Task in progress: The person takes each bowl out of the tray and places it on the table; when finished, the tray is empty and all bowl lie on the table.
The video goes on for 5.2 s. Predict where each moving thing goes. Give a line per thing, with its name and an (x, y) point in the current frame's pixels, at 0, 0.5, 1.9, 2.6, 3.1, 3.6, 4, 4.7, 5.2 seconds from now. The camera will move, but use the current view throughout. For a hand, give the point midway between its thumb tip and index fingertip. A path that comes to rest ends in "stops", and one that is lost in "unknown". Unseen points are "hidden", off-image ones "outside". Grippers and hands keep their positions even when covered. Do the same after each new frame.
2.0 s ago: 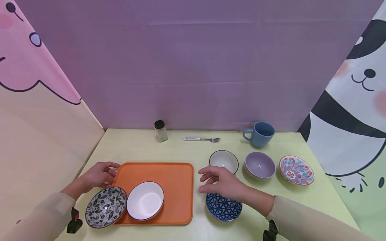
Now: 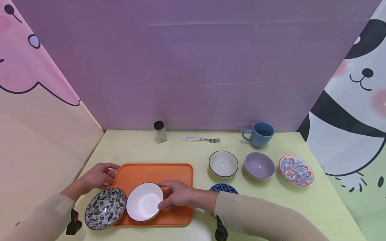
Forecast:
white bowl with dark rim: (145, 202) (146, 205) (174, 198) (212, 184) (241, 183) (262, 189) (265, 197) (263, 204) (264, 204)
right hand: (153, 194) (154, 195) (182, 185) (219, 175) (246, 176) (266, 184) (268, 191) (267, 198) (268, 199)

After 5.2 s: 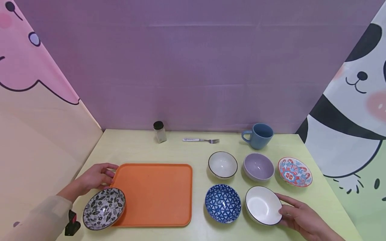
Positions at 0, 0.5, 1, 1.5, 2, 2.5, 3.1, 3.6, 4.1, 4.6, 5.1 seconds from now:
right hand: (267, 200) (267, 201) (268, 187) (237, 173) (186, 174) (152, 183) (129, 195) (119, 197) (117, 197) (115, 200) (117, 203)

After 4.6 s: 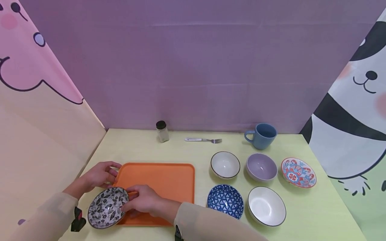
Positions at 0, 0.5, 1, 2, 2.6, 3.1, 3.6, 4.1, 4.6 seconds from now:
black and white floral bowl: (109, 208) (111, 210) (118, 211) (141, 203) (162, 192) (185, 186) (211, 182) (241, 178) (270, 181)
right hand: (118, 199) (120, 202) (127, 200) (150, 192) (172, 181) (194, 178) (221, 175) (249, 173) (279, 179)

